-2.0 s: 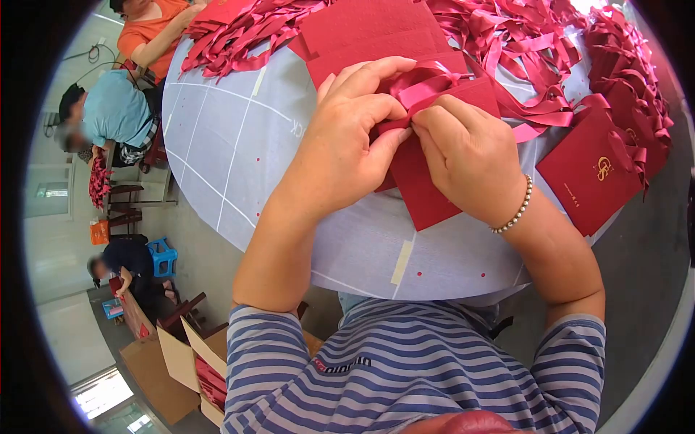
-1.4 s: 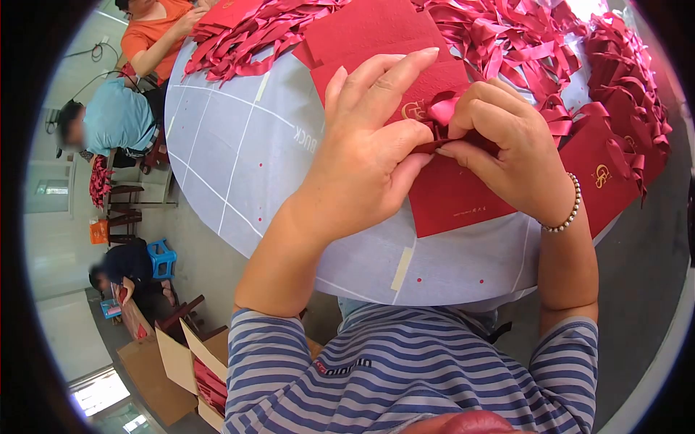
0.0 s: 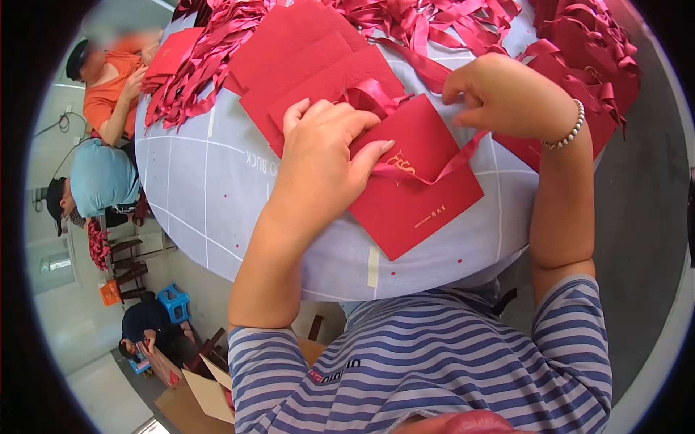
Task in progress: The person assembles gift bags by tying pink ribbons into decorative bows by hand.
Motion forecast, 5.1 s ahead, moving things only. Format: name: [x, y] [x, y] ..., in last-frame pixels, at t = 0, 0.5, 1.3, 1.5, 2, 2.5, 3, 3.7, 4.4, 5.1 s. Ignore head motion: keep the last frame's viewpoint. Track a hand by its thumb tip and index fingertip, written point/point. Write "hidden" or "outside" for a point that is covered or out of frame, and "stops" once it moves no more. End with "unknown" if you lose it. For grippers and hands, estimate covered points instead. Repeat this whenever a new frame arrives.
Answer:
red paper gift bag with gold logo: [410, 177] [352, 166] [350, 181] [350, 180] [346, 185] [348, 182] [349, 188] [351, 193] [359, 189] [415, 202]
pink satin ribbon: [440, 176] [398, 158] [334, 150] [344, 140] [346, 162] [362, 174] [366, 178] [356, 181] [369, 184] [434, 199]
left hand: [374, 139]/[368, 123] [306, 139]/[298, 134] [321, 144]/[315, 134] [323, 144]/[317, 134] [312, 125]/[310, 137] [329, 140]/[318, 133] [333, 138]/[323, 136] [335, 142]/[328, 138] [343, 152]/[340, 141] [385, 196]/[391, 180]
right hand: [458, 115]/[455, 99] [462, 144]/[460, 134] [356, 123]/[351, 117] [366, 98]/[352, 92] [433, 86]/[393, 80] [355, 125]/[353, 117] [360, 123]/[352, 118] [357, 126]/[353, 125] [365, 130]/[369, 120] [403, 159]/[408, 150]

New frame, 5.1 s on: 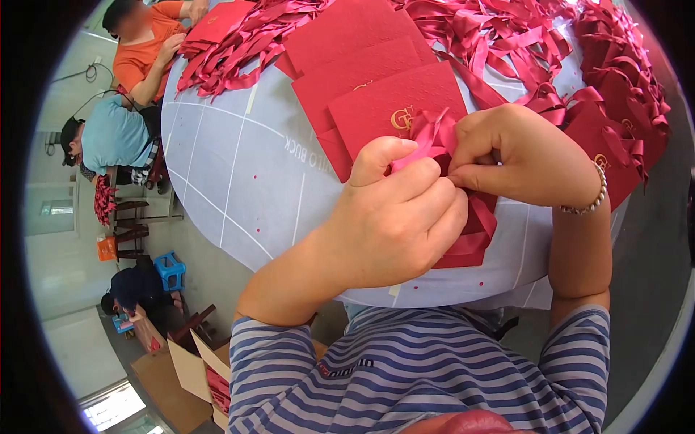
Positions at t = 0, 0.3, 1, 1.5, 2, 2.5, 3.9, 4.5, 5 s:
red paper gift bag with gold logo: [465, 222] [465, 222] [434, 258] [433, 227] [424, 226] [435, 233] [409, 249] [407, 248] [462, 210]
pink satin ribbon: [480, 222] [466, 149] [454, 114] [437, 120] [448, 123] [455, 125] [466, 145] [460, 139] [460, 115]
left hand: [436, 212]/[446, 197] [440, 217]/[443, 205] [451, 226]/[457, 219] [435, 177]/[438, 173] [428, 177]/[426, 173] [434, 177]/[428, 174] [446, 199]/[395, 188] [446, 193]/[420, 175] [445, 170]/[421, 161]
right hand: [459, 179]/[463, 171] [456, 87]/[455, 104] [474, 52]/[477, 71] [470, 166]/[442, 142] [489, 150]/[481, 146] [493, 138]/[488, 135] [495, 144]/[501, 137] [484, 126]/[484, 121] [476, 187]/[494, 154]

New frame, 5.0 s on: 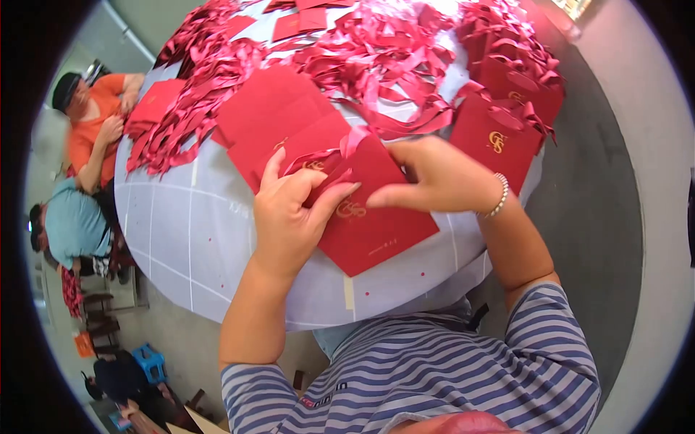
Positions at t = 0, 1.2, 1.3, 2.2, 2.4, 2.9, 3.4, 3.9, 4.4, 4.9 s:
red paper gift bag with gold logo: [361, 206] [515, 129] [512, 127] [515, 85] [517, 88] [511, 90] [510, 100] stops
red paper gift bag with gold logo: [309, 154] [309, 154] [309, 154] [309, 154] [309, 154] [309, 154] [309, 154] [322, 178] [332, 187] [340, 196]
stack of red gift bags with ribbon handles: [508, 87] [508, 87] [514, 74] [510, 55] [513, 58] [512, 59] [512, 67] [498, 63] stops
left hand: [350, 187]/[329, 186] [364, 198]/[365, 189] [364, 198]/[364, 189] [361, 203]/[366, 196] [363, 204]/[368, 198] unknown
right hand: [377, 192]/[388, 165] [535, 130]/[543, 119] [533, 125]/[542, 115] [532, 80]/[537, 77] [534, 83]/[546, 78] [536, 81]/[548, 88] [532, 101]/[549, 102] [441, 144]/[437, 123] [368, 121]/[372, 115] [351, 106]/[348, 100]

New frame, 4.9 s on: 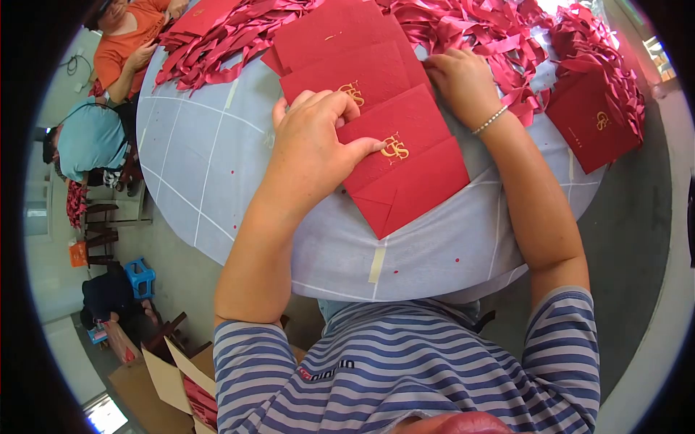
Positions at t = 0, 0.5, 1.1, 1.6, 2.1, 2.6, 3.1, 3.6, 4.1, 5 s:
red paper gift bag with gold logo: [400, 161] [410, 170] [411, 157] [409, 158] [416, 164] [432, 170] [450, 194] [422, 174] [401, 170] [404, 193]
pink satin ribbon: [432, 65] [388, 118] [391, 125] [388, 124] [405, 127] [442, 158] [474, 187] [433, 135] [426, 128] [445, 159]
left hand: [371, 146]/[349, 121] [374, 149]/[371, 117] [365, 133]/[359, 108] [368, 133]/[365, 113] [376, 139]/[379, 119] [392, 145]/[395, 139] [410, 162]/[410, 166] [397, 145]/[371, 136] [389, 124]/[391, 111] [394, 134]/[375, 136]
right hand: [435, 67]/[433, 59] [404, 114]/[396, 98] [399, 128]/[397, 121] [395, 126]/[403, 123] [407, 128]/[406, 100] [420, 139]/[427, 131] [432, 145]/[436, 142] [477, 35]/[473, 42] [460, 139]/[461, 126] [503, 104]/[464, 59]

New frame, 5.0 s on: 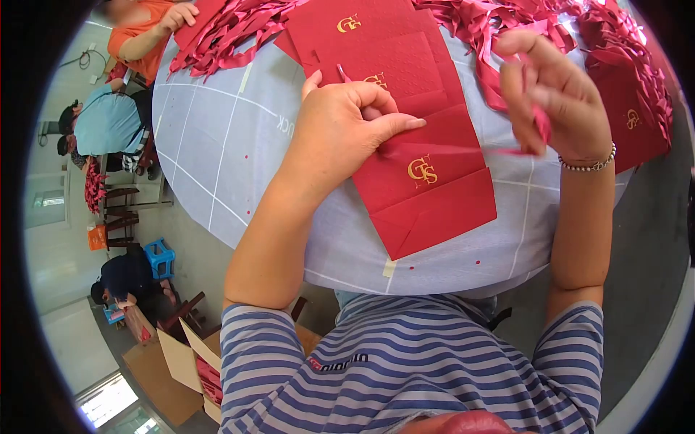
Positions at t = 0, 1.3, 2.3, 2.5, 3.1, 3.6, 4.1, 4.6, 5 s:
red paper gift bag with gold logo: [424, 182] [419, 191] [424, 194] [426, 199] [473, 220] [491, 255] [449, 223] [469, 240] [392, 163]
pink satin ribbon: [467, 150] [436, 183] [474, 190] [462, 203] [477, 134] [412, 201] [440, 108] [485, 168] [438, 92]
left hand: [413, 119]/[393, 122] [399, 141]/[389, 133] [415, 156]/[403, 157] [409, 157]/[404, 149] [440, 221]/[455, 207] [447, 265]/[465, 256] [448, 178]/[444, 175] [427, 197]/[441, 189] [281, 49]/[279, 35]
right hand: [533, 92]/[489, 39] [436, 126]/[430, 119] [452, 143]/[453, 120] [440, 137]/[451, 124] [466, 80]/[458, 99] [386, 143]/[398, 184] [444, 69]/[458, 94] [555, 25]/[549, 32] [531, 60]/[542, 68]

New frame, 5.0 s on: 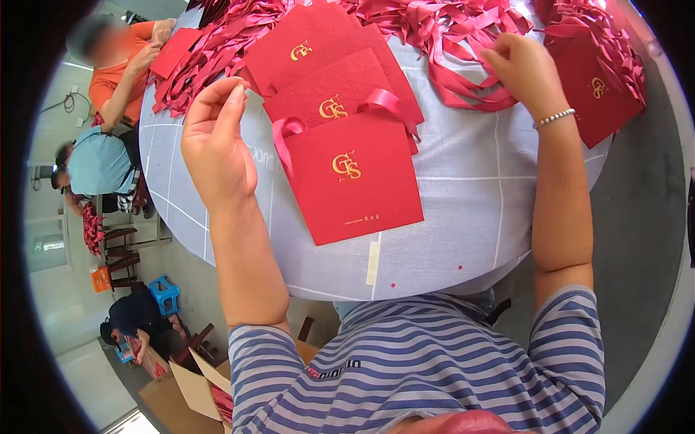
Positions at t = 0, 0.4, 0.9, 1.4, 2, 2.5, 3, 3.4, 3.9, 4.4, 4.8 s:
red paper gift bag with gold logo: [353, 177] [357, 181] [370, 181] [376, 184] [377, 193] [393, 171] [389, 174] [388, 177] [388, 176] [396, 180] [405, 180]
pink satin ribbon: [386, 103] [387, 104] [389, 97] [389, 99] [382, 99] [405, 82] [401, 79] [401, 78] [399, 77] hidden hidden
pink satin ribbon: [478, 92] [478, 92] [441, 75] [470, 129] [375, 130] [404, 109] [375, 140] [366, 139] [476, 127] [379, 140] [413, 161]
left hand: [238, 91]/[235, 78] [335, 160]/[329, 123] [355, 148]/[334, 136] [360, 154]/[345, 127] [356, 165]/[354, 131] [347, 162]/[338, 133] [344, 158]/[336, 132] [349, 157]/[341, 134] [352, 157]/[352, 136] [358, 155]/[361, 133] [362, 153]/[363, 148]
right hand: [481, 50]/[495, 57] [492, 63]/[507, 67] [442, 75]/[443, 67] [431, 89]/[433, 81] [378, 137]/[373, 124] [403, 114]/[404, 106] [376, 147]/[375, 137] [368, 143]/[369, 135] [370, 146]/[371, 144] [381, 136]/[380, 117] [385, 137]/[395, 130]

